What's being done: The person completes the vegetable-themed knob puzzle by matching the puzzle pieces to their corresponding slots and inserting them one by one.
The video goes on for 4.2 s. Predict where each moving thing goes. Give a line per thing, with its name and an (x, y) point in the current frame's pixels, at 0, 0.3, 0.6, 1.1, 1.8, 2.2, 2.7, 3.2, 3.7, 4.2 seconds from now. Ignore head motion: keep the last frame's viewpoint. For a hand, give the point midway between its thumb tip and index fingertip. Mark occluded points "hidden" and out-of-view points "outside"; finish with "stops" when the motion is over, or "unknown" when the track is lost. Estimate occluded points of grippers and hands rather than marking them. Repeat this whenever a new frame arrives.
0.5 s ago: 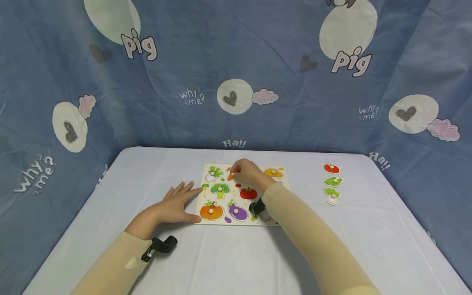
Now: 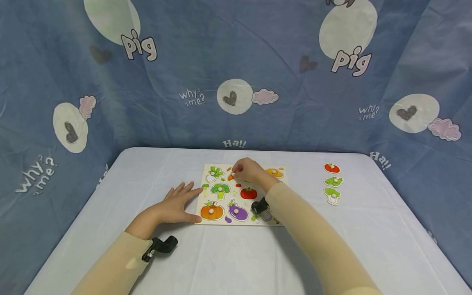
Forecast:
right hand: (227, 174) (231, 169) (236, 168) (248, 167) (271, 171) (288, 176) (310, 185) (321, 192) (324, 197) (323, 197)

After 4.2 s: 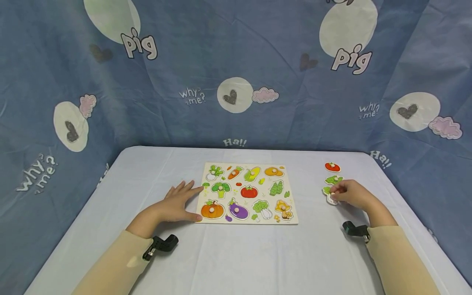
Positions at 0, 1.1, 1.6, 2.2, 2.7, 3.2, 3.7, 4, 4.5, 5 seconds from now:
green and white cabbage puzzle piece: (331, 195) (309, 191) (290, 197) (268, 206) (263, 210) stops
right hand: (323, 196) (302, 193) (284, 198) (263, 207) (256, 210) (255, 211) (256, 210) (262, 204) (288, 188) (309, 179)

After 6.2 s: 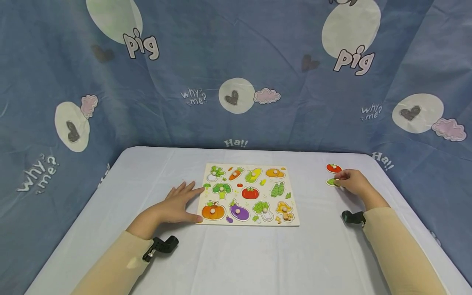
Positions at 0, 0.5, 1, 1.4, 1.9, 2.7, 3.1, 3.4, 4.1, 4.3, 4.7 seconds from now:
green pea pod puzzle piece: (336, 182) (335, 182) (328, 180) (316, 180) (293, 187) (277, 191) stops
right hand: (327, 180) (327, 181) (320, 178) (308, 179) (286, 186) (270, 188) (269, 188) (269, 189) (289, 173) (299, 167) (313, 163)

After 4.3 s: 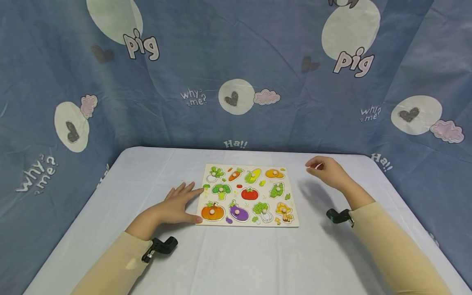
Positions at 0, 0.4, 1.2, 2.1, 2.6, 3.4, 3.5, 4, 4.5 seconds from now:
red tomato puzzle piece: (333, 170) (333, 170) (333, 170) (332, 169) (332, 169) (324, 165) (322, 164) (307, 167) (282, 176)
right hand: (299, 168) (312, 164) (324, 165) (324, 169) (323, 169) (315, 164) (313, 163) (298, 165) (275, 176)

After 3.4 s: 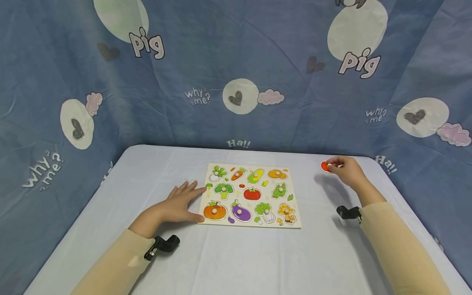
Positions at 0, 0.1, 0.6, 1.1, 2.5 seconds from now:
red tomato puzzle piece: (328, 166) (326, 166) (310, 168) (285, 177) (252, 195)
right hand: (319, 165) (317, 165) (302, 166) (278, 177) (243, 193)

